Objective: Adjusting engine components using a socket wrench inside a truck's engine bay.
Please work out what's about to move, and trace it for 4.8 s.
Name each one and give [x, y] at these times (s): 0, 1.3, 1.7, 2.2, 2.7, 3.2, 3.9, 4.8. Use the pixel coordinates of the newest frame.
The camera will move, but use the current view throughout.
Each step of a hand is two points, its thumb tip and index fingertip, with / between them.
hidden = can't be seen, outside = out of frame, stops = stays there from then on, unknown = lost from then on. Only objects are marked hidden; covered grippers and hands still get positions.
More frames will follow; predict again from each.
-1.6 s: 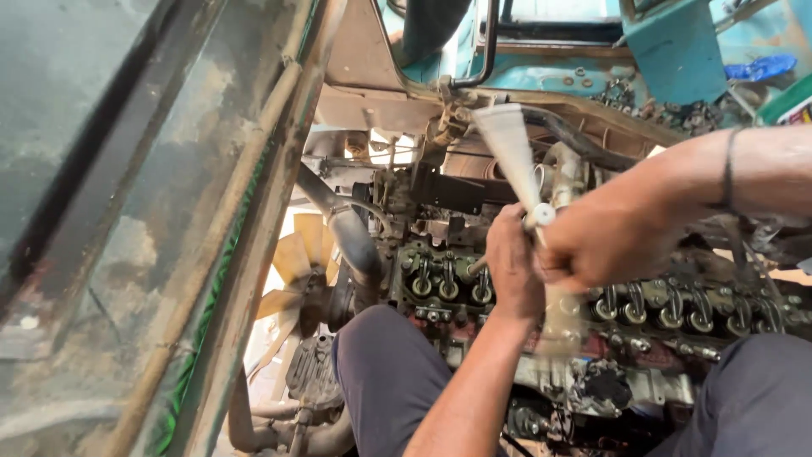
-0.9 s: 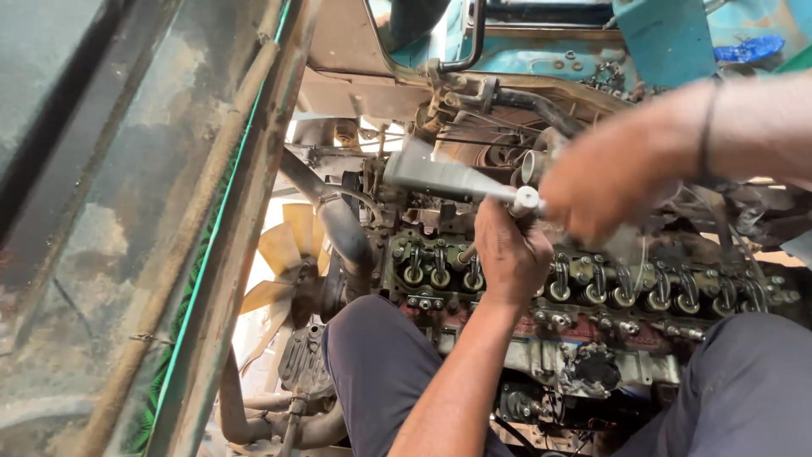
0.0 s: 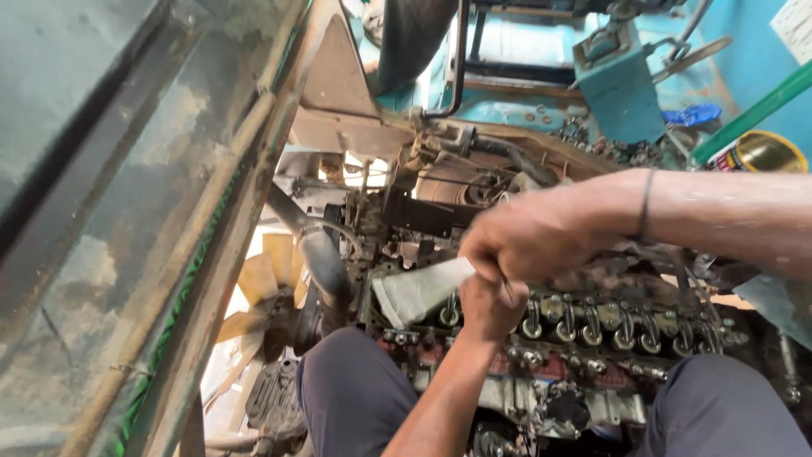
silver T-handle socket wrench: [482, 265] [488, 242] [497, 255] [507, 257] [547, 255] [484, 261] [524, 243] [480, 256]
left hand: [513, 265]/[500, 233] [536, 278]/[484, 237] [463, 215]/[487, 232] [537, 222]/[480, 205] [551, 263]/[535, 248] [519, 243]/[472, 231] [532, 242]/[492, 229] [492, 231]/[442, 215]
right hand: [526, 268]/[532, 280] [490, 231]/[475, 205] [514, 274]/[543, 289] [553, 267]/[528, 272] [560, 262]/[563, 277] [505, 284]/[494, 282] [534, 255]/[548, 252] [489, 212]/[447, 176]

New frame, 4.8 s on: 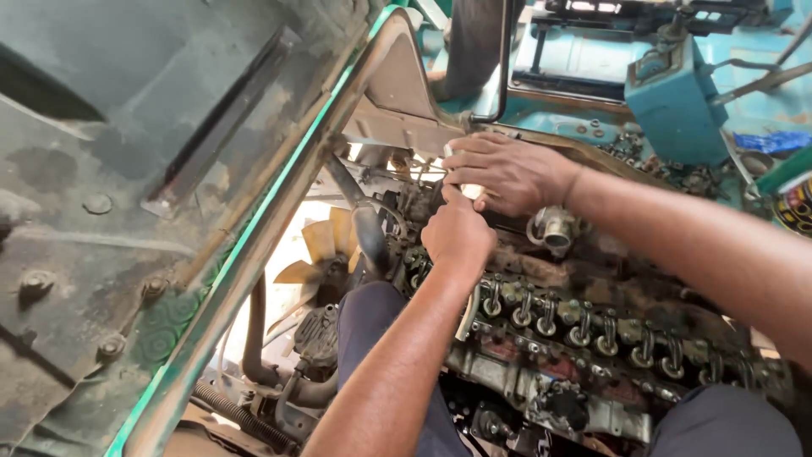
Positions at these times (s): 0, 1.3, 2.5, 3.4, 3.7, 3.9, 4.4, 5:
silver T-handle socket wrench: [469, 228] [465, 220] [497, 228] [475, 221] [470, 225] [467, 228] [475, 213] [436, 211]
left hand: [489, 213]/[451, 193] [509, 197]/[439, 167] [543, 182]/[508, 141] [496, 214]/[451, 193] [493, 217]/[453, 192] [485, 213]/[458, 191] [482, 226]/[474, 190] [463, 184]/[456, 174]
right hand: [468, 186]/[446, 156] [479, 273]/[463, 289] [515, 280]/[537, 277] [499, 194]/[469, 153] [481, 180]/[457, 172] [483, 189]/[468, 177] [504, 200]/[495, 183] [444, 234]/[455, 222]

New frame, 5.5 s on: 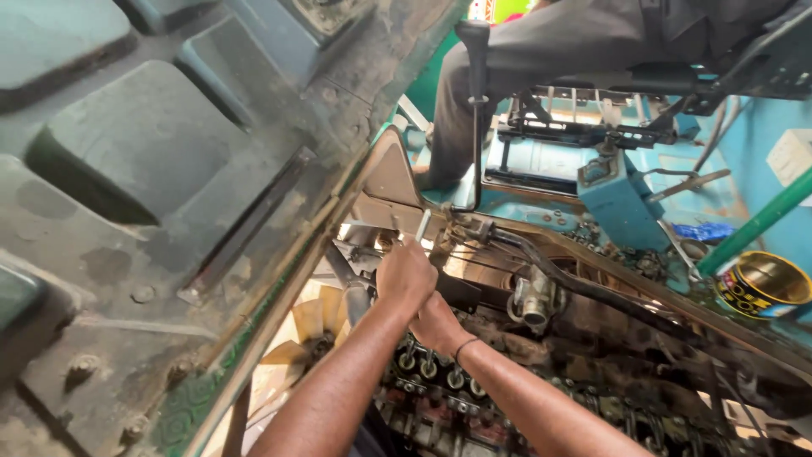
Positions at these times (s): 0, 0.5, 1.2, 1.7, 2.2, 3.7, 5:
silver T-handle socket wrench: [410, 267] [430, 267] [435, 293] [358, 270] [393, 276] [398, 304] [391, 285]
left hand: [422, 261]/[412, 253] [439, 258]/[436, 257] [439, 301]/[430, 293] [411, 296]/[380, 287] [420, 287]/[402, 274] [418, 288]/[414, 280] [399, 287]/[385, 273]
right hand: [407, 311]/[404, 303] [395, 311]/[404, 305] [451, 309]/[454, 300] [335, 330]/[354, 306] [389, 301]/[398, 290] [408, 294]/[422, 296] [398, 293]/[407, 294]

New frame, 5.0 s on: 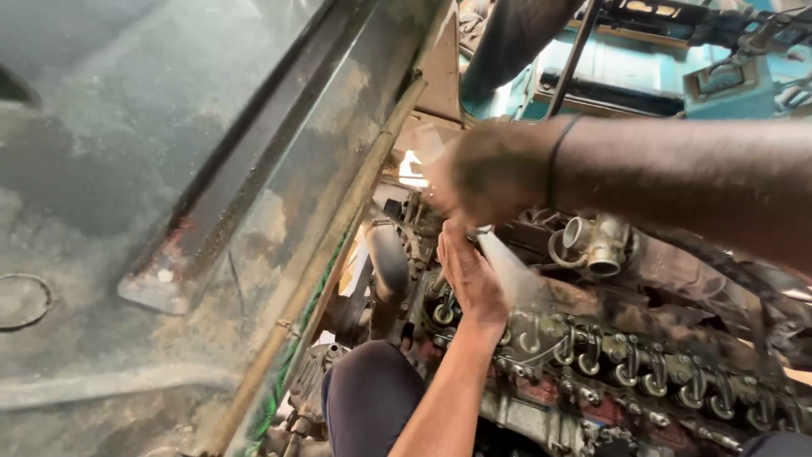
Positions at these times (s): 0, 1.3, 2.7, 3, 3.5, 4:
silver T-handle socket wrench: [481, 232] [496, 237] [477, 253] [490, 236] [453, 243] [480, 228]
left hand: [483, 234]/[465, 213] [494, 245]/[479, 230] [509, 247]/[484, 236] [495, 248]/[480, 231] [501, 242]/[490, 240] [491, 228]/[483, 226]
right hand: [503, 249]/[515, 250] [501, 224]/[519, 234] [502, 290]/[515, 293] [505, 231]/[504, 235] [511, 259]/[510, 270] [515, 238]/[531, 257]

